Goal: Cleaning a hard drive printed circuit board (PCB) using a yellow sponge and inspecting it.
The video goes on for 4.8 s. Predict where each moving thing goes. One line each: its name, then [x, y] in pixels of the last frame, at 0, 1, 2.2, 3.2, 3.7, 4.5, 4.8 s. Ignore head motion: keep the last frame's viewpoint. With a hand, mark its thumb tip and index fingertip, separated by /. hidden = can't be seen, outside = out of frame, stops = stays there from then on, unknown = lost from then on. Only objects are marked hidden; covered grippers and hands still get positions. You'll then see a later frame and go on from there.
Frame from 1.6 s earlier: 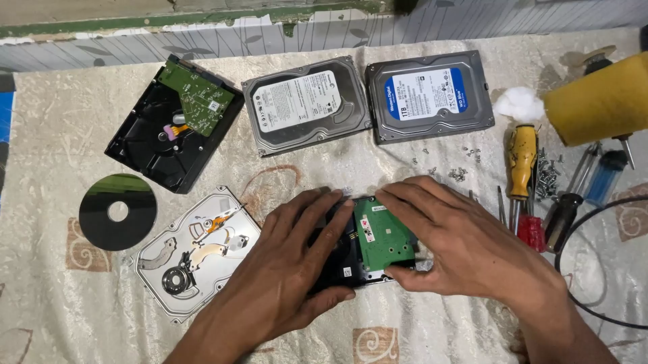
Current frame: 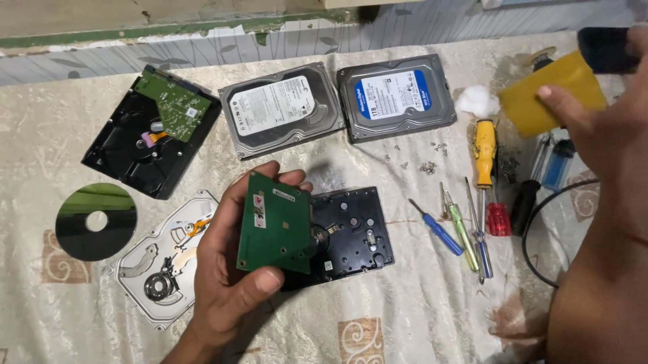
green hard drive circuit board: [275, 224] [267, 225] [303, 323] [283, 311] [316, 314] [316, 317] [301, 262]
yellow sponge: [552, 95] [335, 287] [363, 265] [377, 224] [390, 203] [408, 209] [429, 200]
left hand: [273, 276]/[272, 172] [264, 263]/[286, 195] [295, 320]/[309, 267] [293, 354]/[305, 257] [336, 355]/[318, 247] outside/[317, 251] [276, 329]/[328, 199]
right hand: [539, 95]/[611, 39] [348, 275]/[303, 256] [384, 262]/[342, 244] [401, 233]/[359, 197] [402, 225]/[366, 182] [421, 225]/[388, 192] [425, 200]/[420, 171]

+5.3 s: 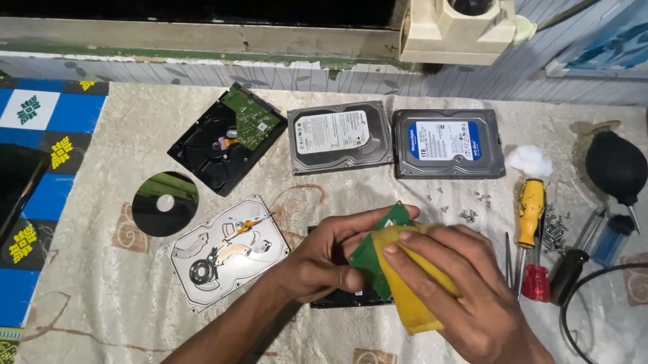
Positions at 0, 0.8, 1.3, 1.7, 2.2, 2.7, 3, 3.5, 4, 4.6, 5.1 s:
green hard drive circuit board: [377, 248] [377, 246] [375, 240] [386, 234] [391, 235] [369, 276] [372, 283] [373, 277] [367, 247] [372, 238] [373, 231]
yellow sponge: [413, 278] [446, 263] [435, 263] [374, 289] [385, 291] [406, 284] [414, 283] [415, 278] [412, 267] [430, 258] [452, 272]
left hand: [357, 286]/[408, 214] [334, 238]/[409, 234] [341, 210]/[405, 219] [357, 221]/[400, 239] [364, 231]/[411, 242] [364, 250]/[413, 257] [371, 262]/[420, 266] [368, 257]/[420, 261] [350, 227]/[407, 234] [342, 216]/[399, 221] [341, 205]/[403, 217]
right hand: [419, 280]/[392, 249] [433, 262]/[430, 226] [426, 258]/[412, 230] [362, 272]/[350, 261] [382, 277]/[358, 264] [390, 322]/[386, 245] [397, 283]/[395, 248] [386, 301]/[394, 243] [402, 295]/[397, 236] [442, 282]/[412, 225] [427, 293]/[425, 237]

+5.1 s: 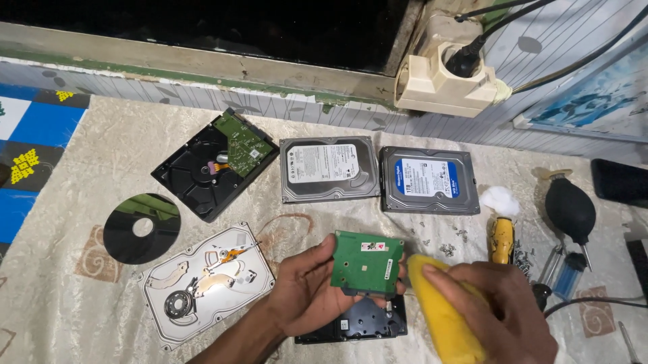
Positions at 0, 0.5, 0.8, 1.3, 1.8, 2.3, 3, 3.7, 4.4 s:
green hard drive circuit board: [367, 264] [383, 269] [362, 256] [364, 254] [366, 258] [365, 252] [361, 245] [384, 271] [382, 289]
yellow sponge: [446, 308] [388, 329] [430, 320] [408, 325] [430, 323] [433, 315] [404, 311] [442, 296] [469, 285]
left hand: [336, 237]/[394, 250] [353, 254]/[401, 270] [332, 227]/[392, 243] [335, 225]/[387, 221] [337, 225]/[391, 235] [330, 220]/[383, 234] [327, 219]/[376, 229] [353, 246]/[389, 276] [372, 270]/[406, 299]
right hand: [423, 329]/[419, 273] [374, 329]/[358, 300] outside/[407, 286] [401, 323]/[382, 286] [412, 355]/[410, 285] [423, 297]/[422, 306] [407, 308]/[389, 289] [418, 288]/[427, 263] [442, 283]/[449, 251]

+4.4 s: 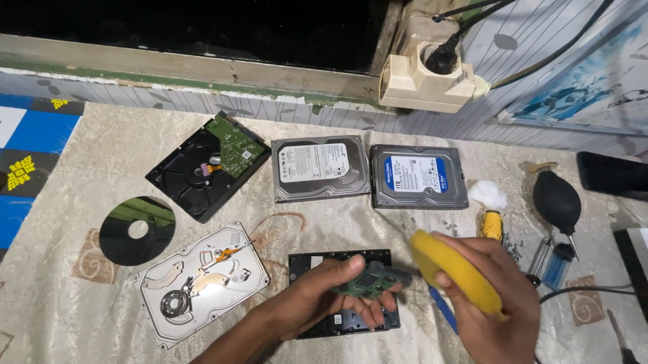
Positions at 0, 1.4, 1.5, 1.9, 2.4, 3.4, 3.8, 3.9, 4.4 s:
green hard drive circuit board: [373, 280] [353, 258] [357, 265] [348, 282] [344, 278] [359, 292] [369, 288] [369, 292] [358, 284]
yellow sponge: [456, 273] [419, 280] [405, 286] [396, 298] [395, 301] [414, 267] [427, 266] [422, 266] [415, 286]
left hand: [362, 262]/[397, 290] [330, 224]/[393, 259] [335, 229]/[395, 258] [339, 233]/[376, 317] [334, 232]/[383, 266] [357, 278]/[387, 297] [349, 292]/[384, 258] [351, 298]/[383, 251] [355, 286]/[375, 243]
right hand: [429, 272]/[436, 241] [397, 294]/[424, 248] [389, 287]/[405, 250] [405, 296]/[379, 268] [392, 293]/[375, 273] [380, 280]/[382, 272] [389, 276]/[391, 268] [384, 279]/[389, 271] [389, 287]/[399, 256]

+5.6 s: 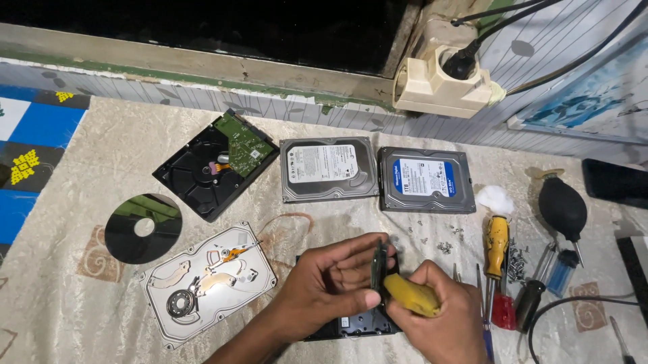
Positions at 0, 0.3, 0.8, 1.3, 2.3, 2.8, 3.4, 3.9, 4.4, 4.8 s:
green hard drive circuit board: [379, 269] [389, 294] [383, 287] [380, 290] [388, 277] [377, 304] [376, 340] [378, 308] [377, 272] [370, 270]
yellow sponge: [411, 294] [427, 287] [459, 289] [432, 314] [402, 326] [411, 324] [416, 327] [423, 313] [402, 323] [391, 336]
left hand: [377, 304]/[385, 238] [385, 317]/[396, 249] [373, 289]/[398, 249] [364, 297]/[398, 252] [368, 310]/[401, 265] [367, 313]/[404, 286] [374, 321]/[408, 319] [367, 300]/[399, 292] [360, 284]/[394, 260] [347, 273]/[387, 249]
right hand: [394, 298]/[411, 301] [400, 289]/[422, 290] [427, 272]/[450, 262] [422, 363]/[415, 270] [382, 344]/[382, 287] [401, 315]/[385, 285] [412, 339]/[395, 284] outside/[406, 276] [395, 312]/[366, 288] [370, 327]/[354, 316]

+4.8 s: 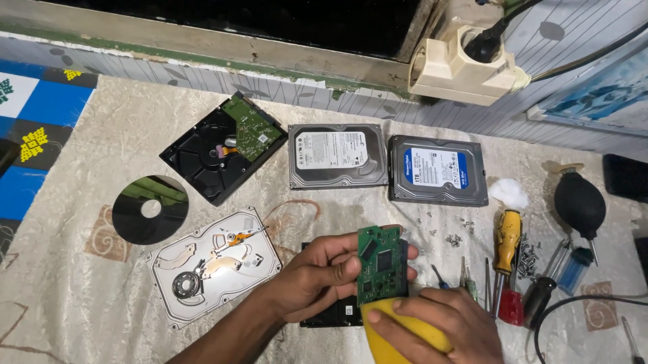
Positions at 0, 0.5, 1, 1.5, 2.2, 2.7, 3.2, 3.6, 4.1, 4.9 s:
green hard drive circuit board: [382, 264] [368, 253] [364, 251] [366, 250] [372, 254] [382, 268] [385, 267] [383, 265] [384, 268] [382, 271]
yellow sponge: [401, 332] [416, 321] [415, 333] [411, 321] [416, 317] [409, 314] [418, 314] [414, 310] [425, 313] [416, 300]
left hand: [359, 267]/[400, 243] [344, 257]/[388, 225] [339, 255]/[385, 223] [343, 261]/[381, 215] [351, 261]/[387, 224] [364, 281]/[402, 252] [368, 284]/[405, 246] [366, 274]/[396, 246] [367, 270]/[401, 256] [367, 264]/[402, 264]
right hand: [379, 321]/[364, 310] [395, 336]/[395, 288] [401, 327]/[395, 303] [404, 315]/[383, 286] [409, 339]/[401, 278] [397, 335]/[401, 273] [413, 329]/[401, 273] [410, 305]/[400, 267] [443, 318]/[406, 272] [408, 306]/[401, 262]

